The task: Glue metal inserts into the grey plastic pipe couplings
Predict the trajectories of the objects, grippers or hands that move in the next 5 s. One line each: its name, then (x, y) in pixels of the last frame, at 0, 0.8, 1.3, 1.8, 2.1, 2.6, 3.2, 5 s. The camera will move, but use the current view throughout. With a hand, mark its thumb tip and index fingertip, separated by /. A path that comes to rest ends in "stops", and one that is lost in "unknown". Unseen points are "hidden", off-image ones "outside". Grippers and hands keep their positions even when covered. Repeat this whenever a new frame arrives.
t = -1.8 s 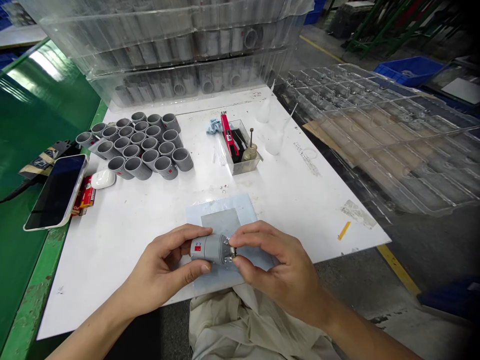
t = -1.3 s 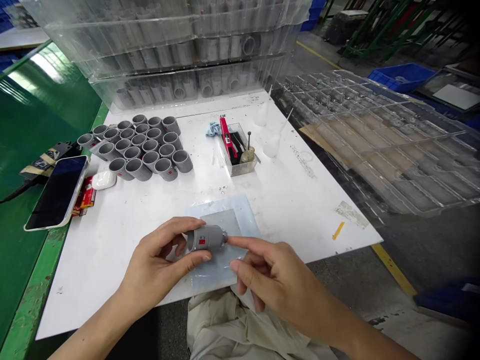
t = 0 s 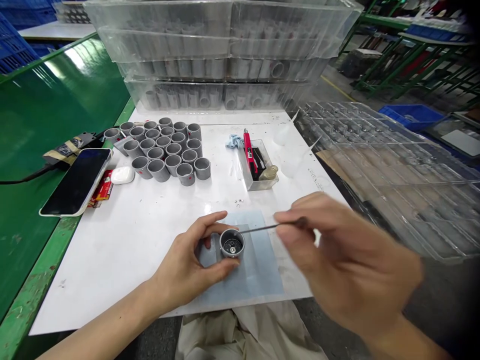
grey plastic pipe coupling: (231, 246) (232, 246) (239, 260) (242, 263) (245, 267) (246, 267) (236, 255) outside
round metal insert: (233, 247) (233, 248) (239, 258) (243, 264) (242, 261) (239, 258) (236, 253) hidden
thin metal rod with knob: (271, 227) (318, 199) (274, 161) (290, 259) (260, 258) (338, 228) (280, 161) (280, 161)
white glue bottle with long nozzle: (291, 165) (291, 165) (291, 165) (291, 165) (291, 165) (291, 165) hidden (340, 153)
left hand: (233, 260)/(226, 213) (234, 262)/(228, 217) (235, 271)/(236, 225) (238, 274)/(243, 225) (236, 276)/(249, 230) (233, 273)/(241, 229) (226, 262)/(233, 216) (159, 191)/(164, 184)
right hand: (281, 219)/(278, 215) (325, 191)/(331, 189) (278, 160)/(276, 163) (301, 255)/(296, 254) (263, 259)/(257, 260) (343, 215)/(351, 219) (292, 163)/(290, 166) (320, 160)/(321, 158)

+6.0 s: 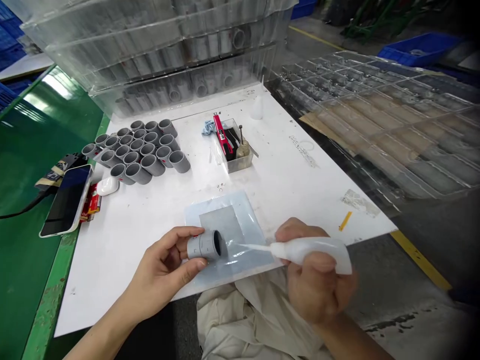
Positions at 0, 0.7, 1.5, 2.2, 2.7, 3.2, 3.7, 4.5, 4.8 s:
white glue bottle with long nozzle: (313, 254) (286, 247) (289, 242) (281, 240) (281, 237) (287, 239) (290, 249) (280, 239) (278, 239)
left hand: (205, 258)/(204, 232) (206, 259)/(209, 232) (203, 255)/(207, 231) (204, 252)/(207, 231) (205, 251)/(207, 231) (203, 253)/(207, 232) (201, 257)/(203, 239) (202, 261)/(205, 242) (202, 260)/(205, 243)
right hand: (305, 250)/(275, 239) (275, 244)/(257, 240) (286, 235)/(260, 237) (273, 235)/(253, 238) (275, 231)/(256, 234) (286, 234)/(261, 230) (280, 249)/(260, 235) (269, 234)/(251, 229) (268, 234)/(252, 235)

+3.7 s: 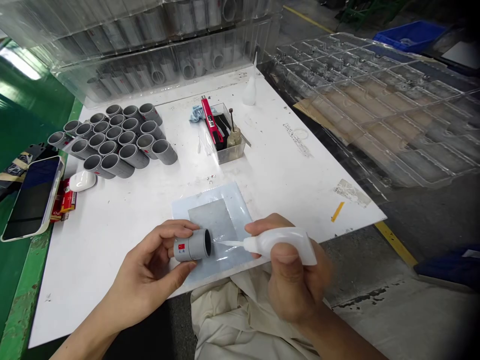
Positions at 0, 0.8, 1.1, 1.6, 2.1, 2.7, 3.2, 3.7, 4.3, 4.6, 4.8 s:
white glue bottle with long nozzle: (283, 245) (272, 234) (271, 234) (271, 236) (279, 228) (274, 225) (272, 230) (279, 229) (271, 230) stops
left hand: (190, 255)/(191, 237) (191, 259)/(194, 240) (191, 258)/(193, 240) (191, 258)/(194, 240) (191, 260)/(185, 262) (191, 263)/(189, 271) (192, 261)/(191, 273) (193, 263)/(194, 246) stops
right hand: (273, 247)/(252, 232) (262, 230)/(242, 225) (261, 230)/(243, 231) (263, 232)/(242, 237) (277, 219)/(249, 223) (271, 216)/(246, 219) (266, 223)/(245, 231) (279, 218)/(251, 228) (267, 218)/(242, 233) (263, 219)/(240, 231) (262, 215)/(240, 225)

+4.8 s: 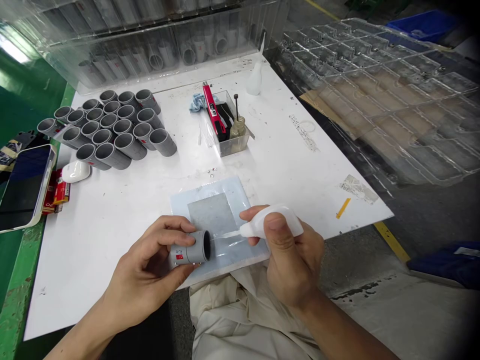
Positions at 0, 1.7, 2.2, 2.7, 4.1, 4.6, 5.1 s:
round metal insert: hidden (451, 72) (468, 52) (275, 190) (213, 237) (211, 239) (211, 241)
white glue bottle with long nozzle: (275, 223) (266, 113) stops
right hand: (269, 210)/(243, 221) (444, 71)/(456, 68) (460, 56)/(465, 59) (285, 190)/(277, 189) (225, 243)/(217, 233) (223, 246)/(216, 235) (222, 246)/(213, 235)

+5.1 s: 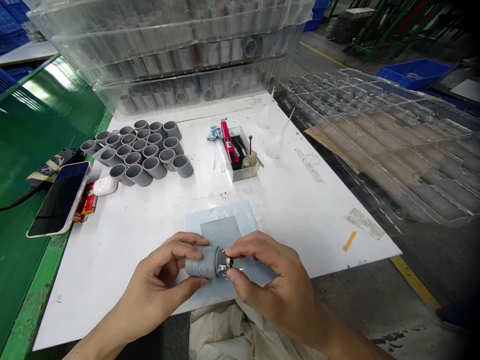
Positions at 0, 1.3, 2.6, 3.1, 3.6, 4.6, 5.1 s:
grey plastic pipe coupling: (203, 262) (203, 258) (217, 240) (216, 237) (216, 238) (227, 256) (226, 253)
round metal insert: (223, 263) (224, 258) (217, 241) (217, 239) (217, 240) hidden hidden
thin metal rod with knob: (251, 145) (251, 145) (295, 113) (223, 221) (235, 216) (235, 229) (235, 234)
left hand: (201, 274)/(199, 261) (203, 271)/(202, 254) (221, 254)/(211, 207) (220, 253)/(210, 204) (219, 252)/(211, 205) (220, 264)/(224, 216) (221, 265)/(224, 212)
right hand: (233, 269)/(226, 258) (232, 257)/(229, 256) (308, 108)/(301, 110) (225, 221)/(213, 219) (245, 210)/(233, 206) unknown

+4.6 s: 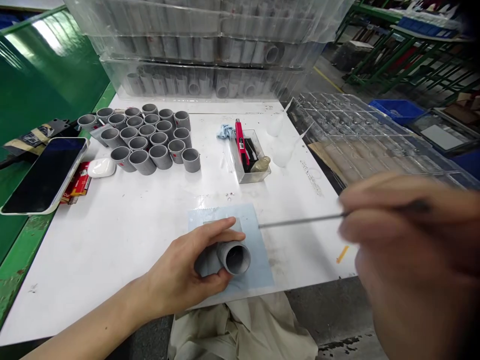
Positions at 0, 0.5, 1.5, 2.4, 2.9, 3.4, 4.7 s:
grey plastic pipe coupling: (234, 258) (235, 255) (235, 253) (199, 248) hidden hidden hidden
grey plastic pipe coupling: (191, 160) (191, 160) (191, 160) (191, 160) (191, 160) (191, 160) (204, 257)
round metal insert: hidden hidden (235, 253) (213, 247) hidden hidden hidden
thin metal rod with knob: (256, 233) (252, 239) (270, 150) stops
white glue bottle with long nozzle: (283, 154) (283, 154) (283, 154) (283, 154) (283, 154) (283, 154) (306, 236)
left hand: (223, 265)/(237, 218) (225, 266)/(240, 213) (225, 263)/(233, 211) (189, 251)/(214, 225) unknown

